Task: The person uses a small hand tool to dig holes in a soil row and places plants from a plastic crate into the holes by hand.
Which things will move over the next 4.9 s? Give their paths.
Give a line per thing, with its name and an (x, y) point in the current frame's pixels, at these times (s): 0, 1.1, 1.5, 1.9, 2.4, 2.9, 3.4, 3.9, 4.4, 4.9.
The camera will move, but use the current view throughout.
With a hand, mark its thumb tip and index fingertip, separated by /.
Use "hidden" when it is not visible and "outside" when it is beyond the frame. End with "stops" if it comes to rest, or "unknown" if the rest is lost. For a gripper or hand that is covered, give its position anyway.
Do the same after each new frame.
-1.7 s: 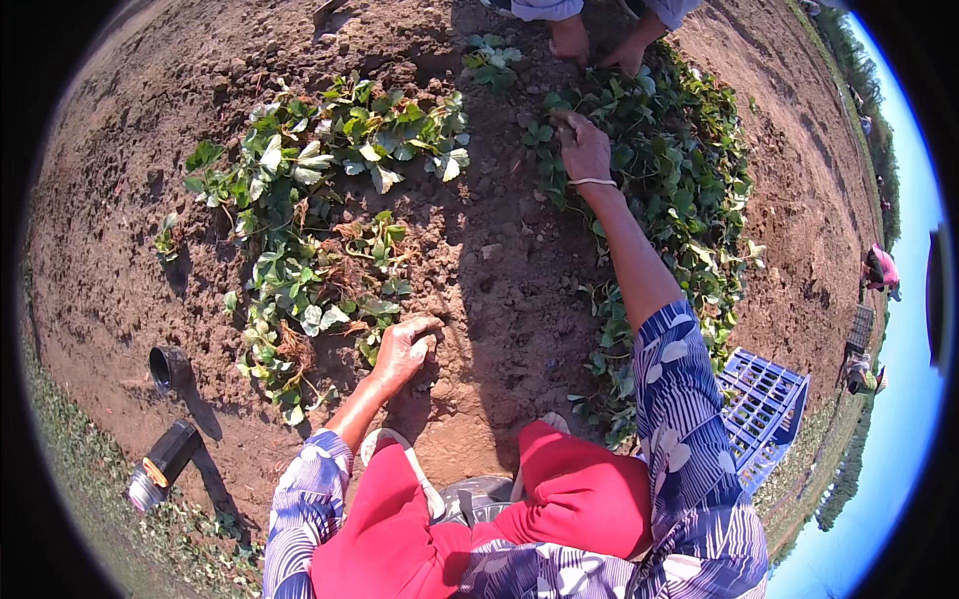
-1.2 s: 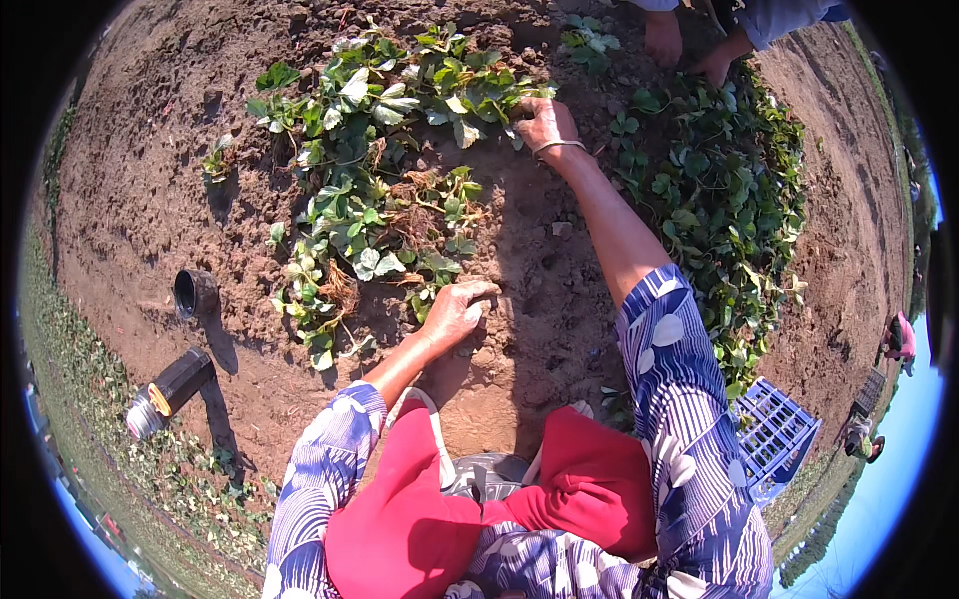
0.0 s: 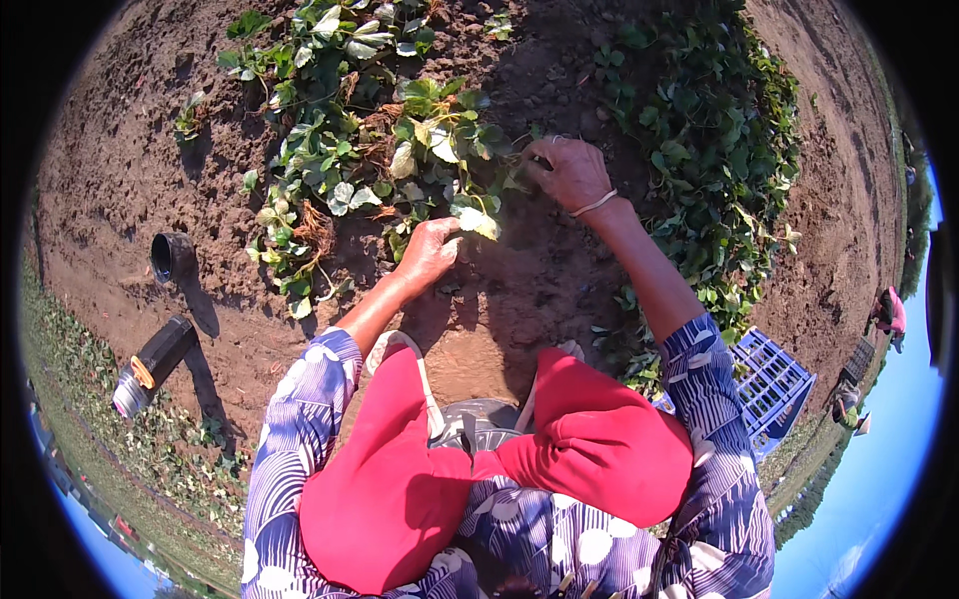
leafy strawberry seedling: (457, 138) (530, 163) (607, 154) (654, 111) (625, 112) (626, 107) (619, 118) (617, 109) stops
right hand: (528, 172)/(529, 162) (541, 204)/(552, 208) (587, 179)/(582, 168) (624, 126)/(622, 125) (609, 127)/(615, 127) (610, 126)/(618, 123) (634, 128)/(638, 115) (612, 132)/(612, 129) (466, 96)/(459, 84) (452, 70)/(445, 57)

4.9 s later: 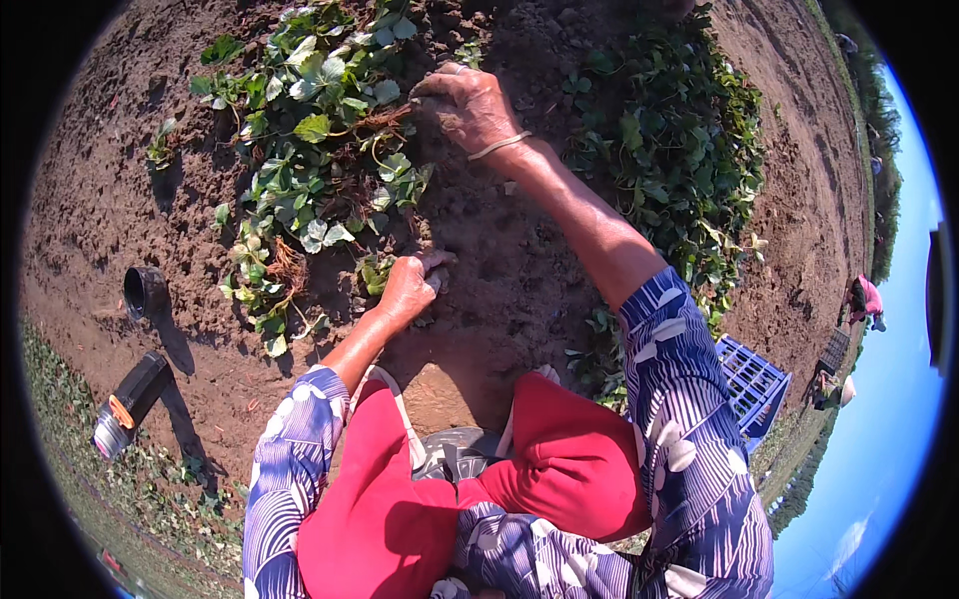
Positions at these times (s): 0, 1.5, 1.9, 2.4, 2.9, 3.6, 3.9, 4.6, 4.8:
leafy strawberry seedling: (348, 126) (568, 221) (510, 225) (602, 184) (582, 178) (572, 170) (570, 170) (551, 164) (549, 161)
left hand: (441, 275)/(450, 261) (429, 271)/(444, 250) (437, 272)/(455, 247) (517, 244)/(558, 230) (412, 209)/(416, 191) (402, 215)/(410, 196) (397, 217)/(397, 211) (400, 219)/(408, 202) (392, 221)/(397, 208)
right hand: (425, 103)/(419, 89) (583, 255)/(587, 246) (534, 253)/(533, 241) (591, 216)/(597, 211) (560, 208)/(559, 207) (549, 194)/(573, 190) (548, 185)/(571, 187) (533, 194)/(540, 187) (547, 190)/(547, 184)

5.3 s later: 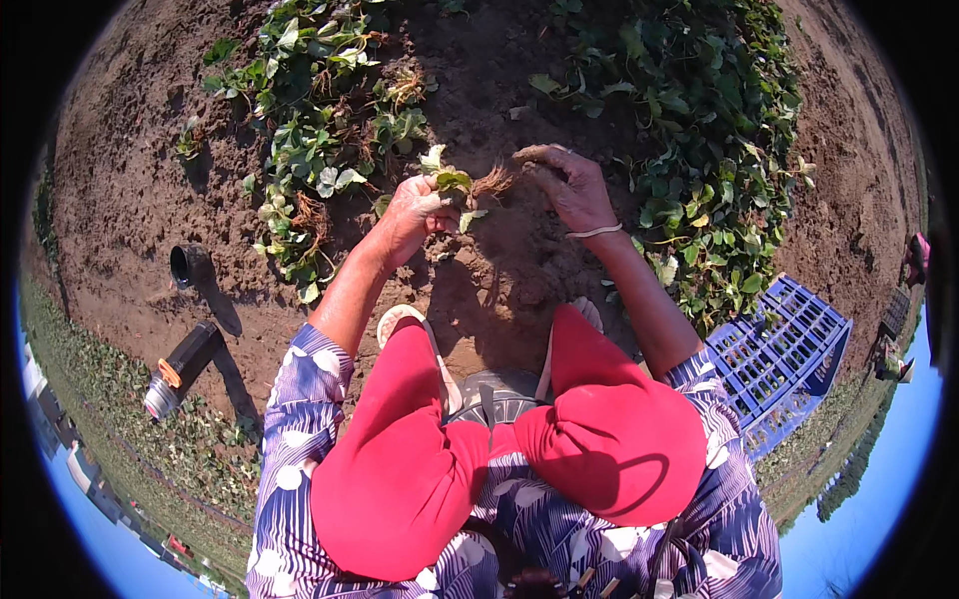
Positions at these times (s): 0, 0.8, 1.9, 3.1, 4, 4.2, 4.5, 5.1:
seedling with reddish roots: (457, 187) (582, 131) (570, 134) (561, 142) stops
long-stemmed seedling with pale leaves: hidden hidden hidden (505, 189) (558, 201) (618, 182) (572, 182) (544, 178)
small yellow-green seedling: hidden hidden hidden (511, 239) (514, 231) (502, 230) (485, 229) (440, 237)
left hand: (464, 188)/(467, 191) (469, 240)/(467, 217) (466, 267)/(470, 248) (459, 254)/(460, 233) (511, 238)/(516, 210) (512, 257)/(532, 235) (467, 242)/(478, 222) (438, 244)/(439, 211)
right hand: (527, 170)/(519, 156) (578, 156)/(578, 156) (596, 154)/(601, 144) (572, 215)/(564, 205) (541, 227)/(540, 212) (599, 197)/(600, 189) (593, 197)/(596, 193) (573, 191)/(585, 183)

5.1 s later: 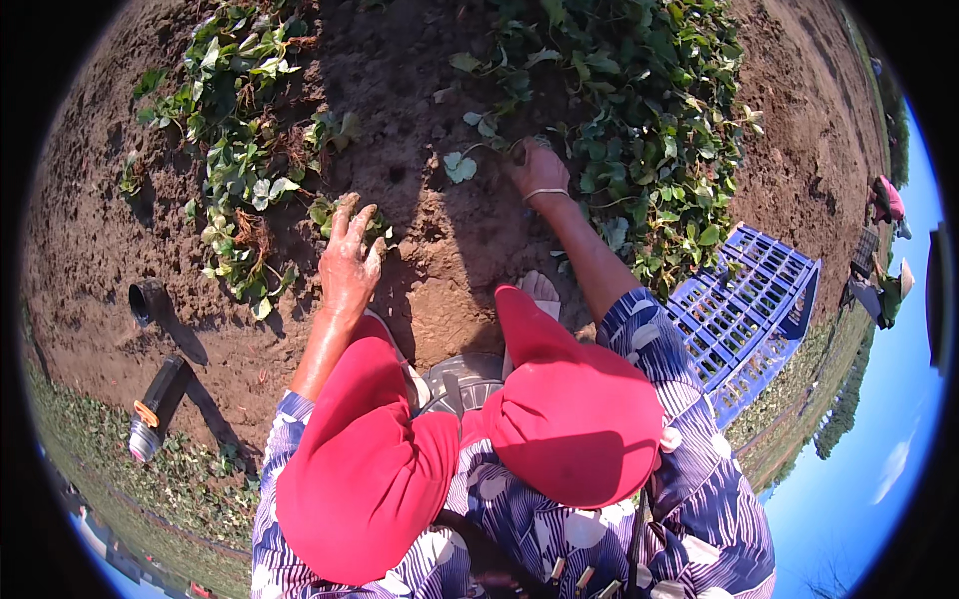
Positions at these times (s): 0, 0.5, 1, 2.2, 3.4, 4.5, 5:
small green seedling: (333, 132) (333, 132) (333, 132) (333, 132) (484, 225) (491, 194) (491, 197)
left hand: (375, 240)/(370, 206) (377, 242)/(373, 206) (375, 238)/(370, 206) (382, 244)/(380, 219) (442, 264)/(448, 269) (433, 298)/(437, 276) (421, 301)/(432, 276)
right hand: (508, 167)/(520, 157) (518, 157)/(518, 146) (522, 118)/(524, 108) (472, 82)/(470, 51) (484, 250)/(480, 248) (518, 214)/(521, 202) (521, 211)/(526, 193)

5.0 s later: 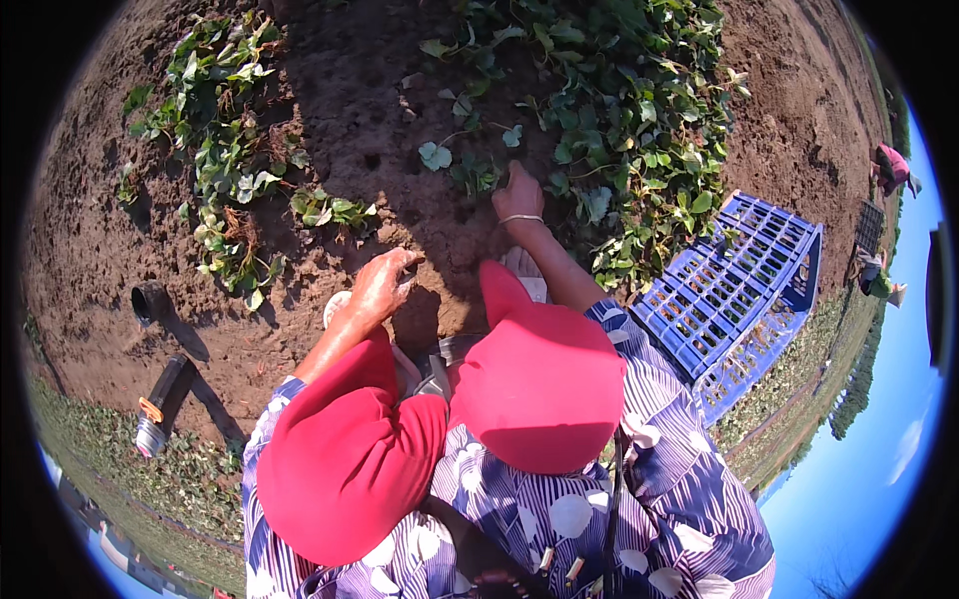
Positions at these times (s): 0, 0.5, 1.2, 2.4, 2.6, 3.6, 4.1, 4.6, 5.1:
small yellow-green seedling: (352, 214) (352, 214) (352, 214) (483, 206) (486, 202) (463, 254) (493, 196) (495, 218) (495, 216)
left hand: (408, 282)/(417, 257) (406, 264)/(416, 243) (344, 234)/(335, 224) (418, 281)/(422, 260) (415, 287)/(422, 264) (375, 286)/(378, 268) (384, 277)/(392, 257) (389, 274)/(396, 256) (393, 274)/(396, 258)
right hand: (505, 189)/(510, 171) (504, 172)/(507, 155) (508, 158)/(498, 144) (502, 216)/(499, 204) (507, 209)/(508, 200) (485, 246)/(478, 237) (513, 190)/(508, 189) (512, 215)/(504, 203) (508, 221)/(497, 215)

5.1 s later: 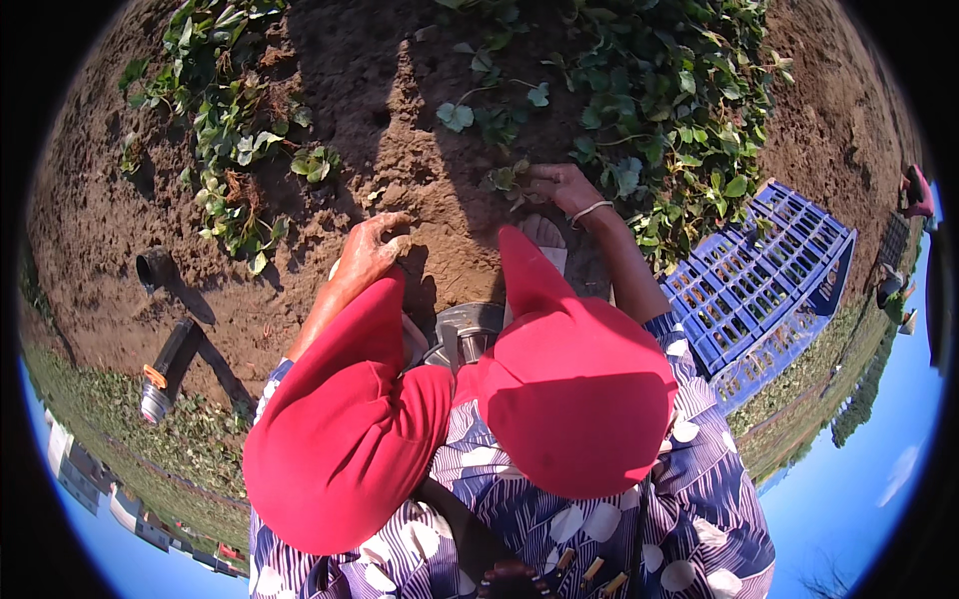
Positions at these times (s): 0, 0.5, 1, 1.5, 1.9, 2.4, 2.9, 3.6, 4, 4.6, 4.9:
small yellow-green seedling: (509, 181) (496, 171) (506, 167) (501, 150) (501, 150) (501, 150) (501, 150) (501, 150) (501, 150) (501, 150) hidden
small round-leaved seedling: (315, 163) (315, 163) (315, 163) (315, 163) (315, 163) (315, 163) (315, 163) (315, 163) (314, 169) (418, 183) (480, 144)
left hand: (400, 239)/(404, 221) (404, 240)/(407, 221) (407, 239)/(409, 218) (407, 248)/(414, 225) (410, 245)/(415, 220) (431, 221)/(441, 171) (473, 207)/(488, 162) (385, 222)/(388, 211) (321, 188)/(308, 173) (411, 203)/(419, 184) (363, 205)/(369, 168)
right hand: (526, 186)/(515, 179) (511, 177)/(514, 169) (529, 175)/(528, 152) (545, 185)/(532, 173) (508, 202)/(493, 192) (534, 162)/(504, 145) (547, 173)/(518, 150) (522, 206)/(514, 202) (518, 181)/(500, 172) (435, 203)/(438, 200) (478, 179)/(471, 172)

